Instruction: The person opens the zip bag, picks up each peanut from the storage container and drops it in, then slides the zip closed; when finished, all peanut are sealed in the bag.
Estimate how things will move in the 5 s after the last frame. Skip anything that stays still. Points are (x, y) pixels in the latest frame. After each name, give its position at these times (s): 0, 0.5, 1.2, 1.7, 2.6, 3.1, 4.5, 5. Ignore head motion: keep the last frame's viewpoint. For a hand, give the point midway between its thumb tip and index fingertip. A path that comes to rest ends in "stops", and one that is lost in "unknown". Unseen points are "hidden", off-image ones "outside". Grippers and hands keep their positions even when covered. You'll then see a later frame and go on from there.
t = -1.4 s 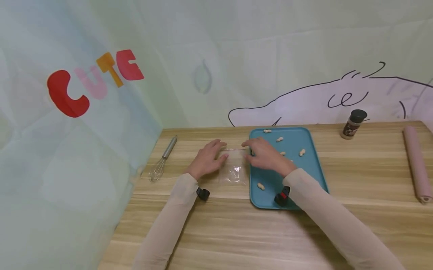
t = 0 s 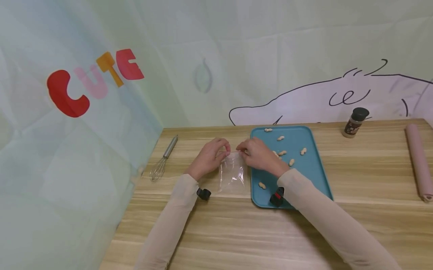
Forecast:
clear zip bag: (233, 171) (234, 173) (251, 164) (254, 156) (258, 148) (260, 150) (261, 149) (264, 147)
left hand: (221, 152) (226, 150) (237, 146) (244, 143) (248, 144) (250, 146) (251, 146) (255, 151)
right hand: (230, 151) (236, 154) (250, 148) (252, 143) (250, 146) (249, 147) (251, 147) (250, 150)

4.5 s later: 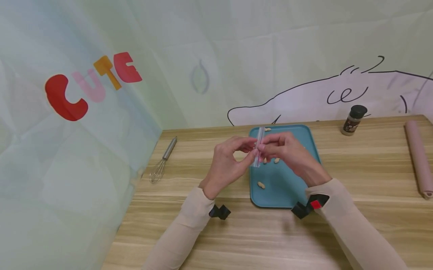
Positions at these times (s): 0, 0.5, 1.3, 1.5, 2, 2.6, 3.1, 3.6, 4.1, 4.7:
clear zip bag: (258, 149) (261, 147) (259, 146) (258, 146) (256, 148) (262, 151) (259, 158) (258, 159) (251, 153) (230, 142)
left hand: (248, 146) (253, 151) (249, 149) (247, 150) (239, 150) (253, 146) (261, 158) (261, 158) (252, 150) (230, 137)
right hand: (248, 147) (248, 150) (248, 150) (249, 150) (250, 152) (259, 152) (257, 160) (263, 159) (262, 152) (255, 168)

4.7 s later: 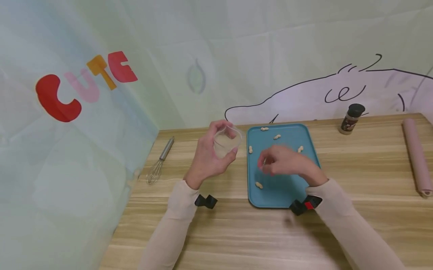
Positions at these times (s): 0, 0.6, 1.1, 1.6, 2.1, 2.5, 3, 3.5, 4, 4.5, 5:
clear zip bag: (227, 142) (229, 142) (231, 143) (234, 144) (235, 145) (236, 146) (241, 149) stops
peanut in shell: (258, 184) (258, 184) (258, 185) (260, 180) (265, 163) (263, 142) (256, 140) (254, 143) hidden hidden hidden
left hand: (227, 137) (231, 138) (231, 141) (234, 142) (236, 144) (237, 144) (240, 147) (241, 148) stops
right hand: (253, 169) (249, 181) (249, 184) (252, 180) (255, 164) (253, 144) (247, 141) (244, 144) (246, 144) (264, 135) (285, 140)

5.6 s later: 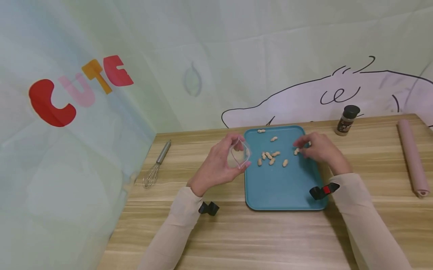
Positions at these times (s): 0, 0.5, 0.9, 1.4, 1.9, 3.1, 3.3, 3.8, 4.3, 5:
peanut in shell: (296, 151) (297, 151) (295, 150) (291, 139) (282, 134) (252, 156) hidden hidden hidden hidden
right hand: (288, 147) (288, 149) (288, 150) (283, 139) (274, 136) (246, 156) (247, 155) (258, 148) (269, 147) (275, 161)

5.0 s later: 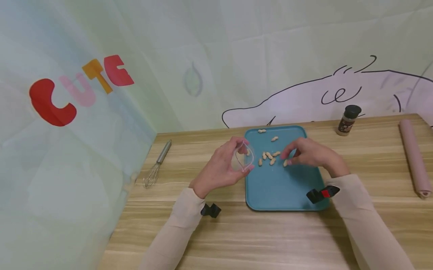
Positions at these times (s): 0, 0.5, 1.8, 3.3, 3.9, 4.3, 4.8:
peanut in shell: (286, 163) (286, 164) (275, 145) (255, 155) hidden hidden hidden
right hand: (275, 161) (277, 163) (267, 145) (248, 156) (250, 154) (257, 147) (264, 146)

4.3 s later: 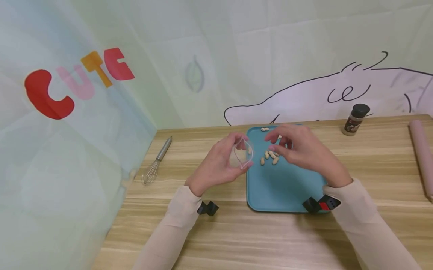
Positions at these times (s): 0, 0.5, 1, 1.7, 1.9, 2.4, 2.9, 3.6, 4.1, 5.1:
clear zip bag: (242, 154) (243, 154) (245, 156) (246, 157) (246, 157) (247, 158) (248, 158) (248, 159) stops
peanut in shell: (279, 153) (279, 153) (279, 153) (280, 153) (280, 152) (280, 142) (275, 136) (257, 151) (257, 161) hidden
left hand: (241, 152) (242, 153) (244, 155) (245, 156) (245, 155) (245, 157) (246, 158) stops
right hand: (260, 145) (267, 145) (270, 153) (273, 152) (273, 151) (273, 143) (267, 136) (251, 151) (249, 158) (255, 152)

